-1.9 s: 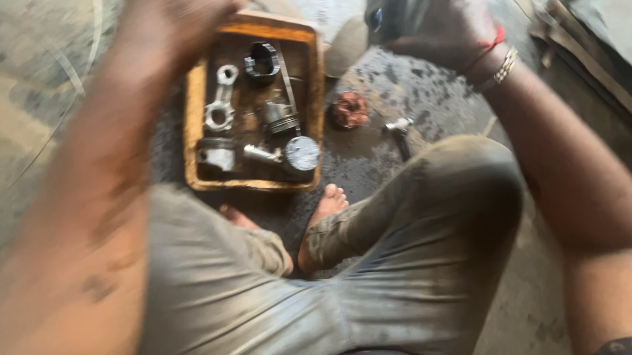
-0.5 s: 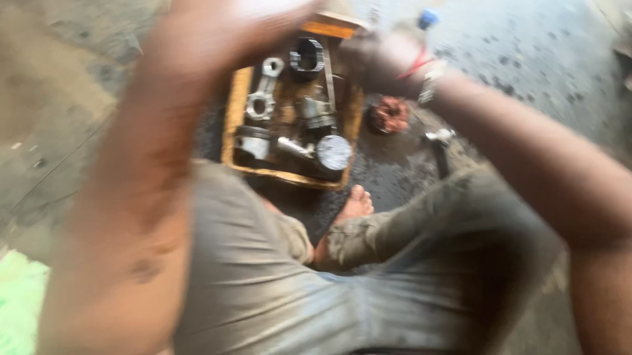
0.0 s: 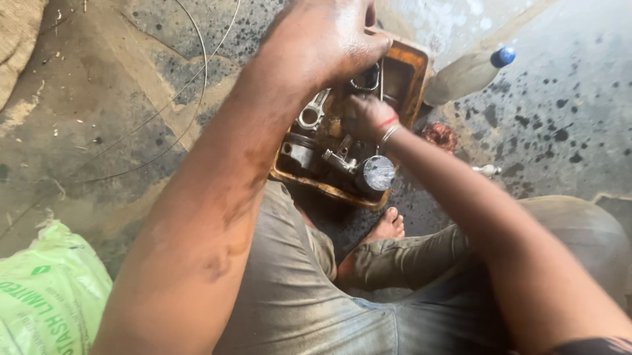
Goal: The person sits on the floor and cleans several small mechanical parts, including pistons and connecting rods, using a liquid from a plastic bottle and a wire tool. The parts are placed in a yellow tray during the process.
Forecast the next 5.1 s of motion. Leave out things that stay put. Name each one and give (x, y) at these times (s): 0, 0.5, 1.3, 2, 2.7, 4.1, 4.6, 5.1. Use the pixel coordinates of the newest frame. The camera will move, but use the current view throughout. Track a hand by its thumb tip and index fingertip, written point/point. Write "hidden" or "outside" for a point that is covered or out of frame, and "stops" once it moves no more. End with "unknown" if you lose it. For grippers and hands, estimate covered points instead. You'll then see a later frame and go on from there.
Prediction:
clear plastic bottle with blue cap: (464, 76) (464, 76) (468, 69) outside outside outside outside outside
metal piston with dark crown: (352, 116) (410, 77) (356, 68) (402, 86) (384, 65) (399, 63) (397, 56) (394, 60)
left hand: (378, 42)/(362, 33) (420, 39)/(420, 55) (356, 36)/(325, 41) (382, 40)/(400, 78) (386, 43)/(385, 54) (370, 26)/(377, 35) (364, 22)/(375, 35) (364, 20)/(378, 32)
right hand: (349, 127)/(352, 103) (421, 59)/(416, 22) (477, 71)/(486, 90) (392, 21)/(398, 7) (437, 18)/(420, 4) outside (439, 1)/outside (430, 11)/outside

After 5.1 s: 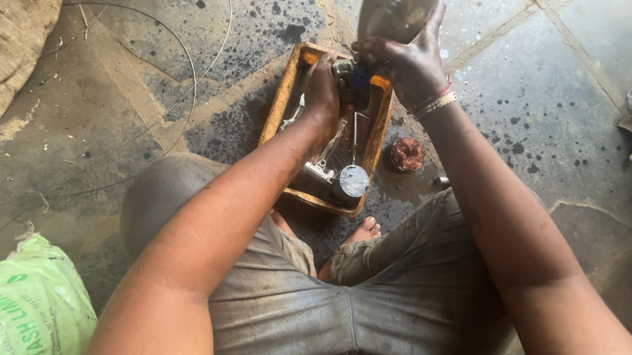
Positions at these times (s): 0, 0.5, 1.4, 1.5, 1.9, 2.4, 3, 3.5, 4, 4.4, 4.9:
clear plastic bottle with blue cap: (395, 20) (396, 22) (413, 10) (419, 6) (405, 13) (397, 15) (402, 20) (385, 40) (384, 81) (382, 105) (391, 101)
metal piston with dark crown: (352, 84) (353, 85) (356, 88) (355, 87) (357, 93) (356, 85) (356, 94) (333, 103) (327, 72) (352, 28) (365, 14)
left hand: (330, 53)/(344, 63) (332, 50)/(341, 62) (335, 44)/(341, 64) (333, 45)/(342, 62) (338, 49)/(345, 64) (337, 41)/(351, 66) (337, 49)/(344, 68) (336, 92)/(335, 94) (323, 76)/(329, 69) (347, 22)/(343, 9) (355, 9)/outside
right hand: (382, 44)/outside (370, 48)/outside (378, 56)/outside (389, 59)/(453, 0) (378, 56)/(444, 1) (375, 64)/(444, 3) (380, 61)/(445, 11) (395, 60)/(401, 65) (388, 71)/(410, 66) (401, 82)/(395, 82) (423, 25)/outside

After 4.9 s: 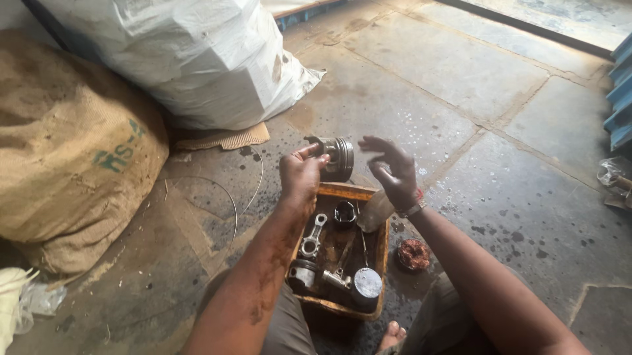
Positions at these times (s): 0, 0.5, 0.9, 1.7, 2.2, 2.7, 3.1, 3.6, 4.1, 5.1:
metal piston with dark crown: (334, 158) (323, 171) (359, 170) (366, 168) (353, 169) (346, 180) (343, 182) (336, 181) (338, 182) (352, 172)
left hand: (326, 157)/(321, 144) (322, 159)/(327, 156) (341, 171)/(346, 162) (353, 199)/(334, 135) (342, 176)/(343, 166) (338, 174)/(341, 168) (334, 167)/(335, 169) (309, 158)/(345, 165) (316, 160)/(347, 168) (333, 159)/(340, 172)
right hand: (370, 158)/(366, 140) (335, 181)/(327, 147) (348, 206)/(361, 152) (374, 182)/(378, 146) (363, 196)/(370, 144) (362, 196)/(364, 155) (363, 191)/(362, 157) (342, 203)/(351, 161) (340, 215)/(331, 190) (360, 195)/(362, 151)

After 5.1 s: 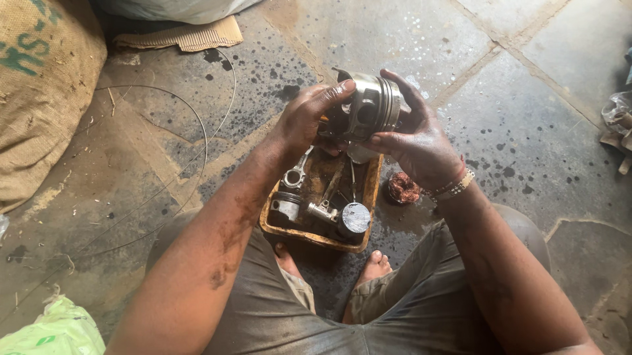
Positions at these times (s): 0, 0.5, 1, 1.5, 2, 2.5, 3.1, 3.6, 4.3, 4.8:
metal piston with dark crown: (367, 106) (370, 100) (371, 105) (384, 108) (388, 112) (381, 114) (372, 112) (380, 116) (350, 143) (346, 145)
left hand: (346, 85)/(348, 101) (360, 115)/(343, 91) (363, 112)/(351, 104) (375, 116)/(367, 109) (375, 117)/(373, 106) (367, 117)/(368, 115) (356, 116)/(371, 111) (367, 118)/(362, 105) (323, 105)/(297, 118) (341, 129)/(319, 138)
right hand: (379, 140)/(384, 73) (372, 138)/(386, 68) (377, 130)/(393, 68) (409, 112)/(411, 74) (403, 140)/(413, 77) (396, 106)/(400, 73) (385, 101)/(390, 76) (395, 125)/(391, 67) (350, 171)/(363, 120) (340, 165)/(357, 121)

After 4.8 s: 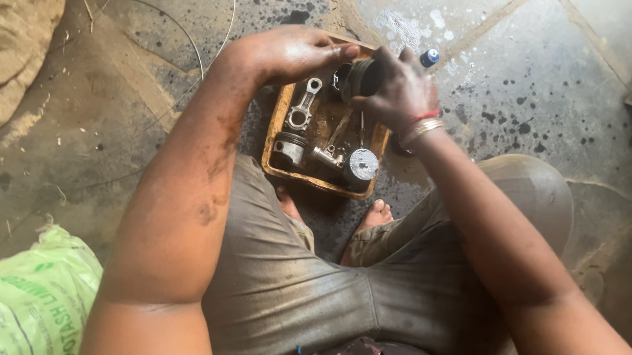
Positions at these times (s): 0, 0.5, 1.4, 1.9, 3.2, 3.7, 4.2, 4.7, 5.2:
clear plastic bottle with blue cap: (417, 68) (417, 68) (417, 68) (386, 78) outside (391, 6) (390, 10) (371, 21) outside
metal piston with dark crown: (361, 81) (562, 106) hidden hidden hidden hidden hidden hidden hidden
metal piston with pale crown: (288, 150) (288, 150) (284, 157) (317, 159) (377, 94) (376, 95) (375, 96) (363, 102) (357, 94)
left hand: (361, 54)/(333, 70) (272, 111)/(262, 91) (279, 151)/(290, 141) (300, 160)/(298, 137) (361, 101)/(359, 71) (360, 100)/(357, 67) (359, 102)/(357, 67) (346, 95)/(348, 84) (347, 83)/(352, 83)
right hand: (353, 103)/(376, 54) (565, 136)/(623, 112) (477, 162)/(485, 152) (386, 80)/(369, 57) (405, 16)/outside (398, 31)/outside (394, 33)/outside (378, 50)/(382, 4) (384, 52)/(380, 36)

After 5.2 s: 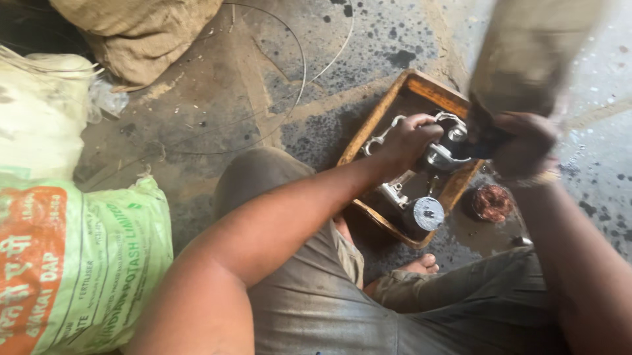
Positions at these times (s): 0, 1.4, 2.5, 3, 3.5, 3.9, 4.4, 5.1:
clear plastic bottle with blue cap: (523, 54) (477, 126) (486, 188) stops
metal piston with pale crown: (449, 141) (421, 145) (424, 99) (451, 99) (453, 103) (442, 103) (447, 99) (438, 97)
left hand: (440, 128)/(444, 128) (411, 137)/(417, 120) (409, 103)/(409, 70) (436, 114)/(456, 61) (430, 135)/(442, 67) (439, 126)/(434, 71) (434, 137)/(436, 71) (436, 138)/(430, 66)
right hand: (487, 106)/(486, 89) (503, 114)/(504, 111) (459, 114)/(467, 97) (449, 117)/(463, 68) (439, 127)/(458, 74) (429, 139)/(438, 86) (432, 133)/(453, 69) (434, 131)/(437, 108)

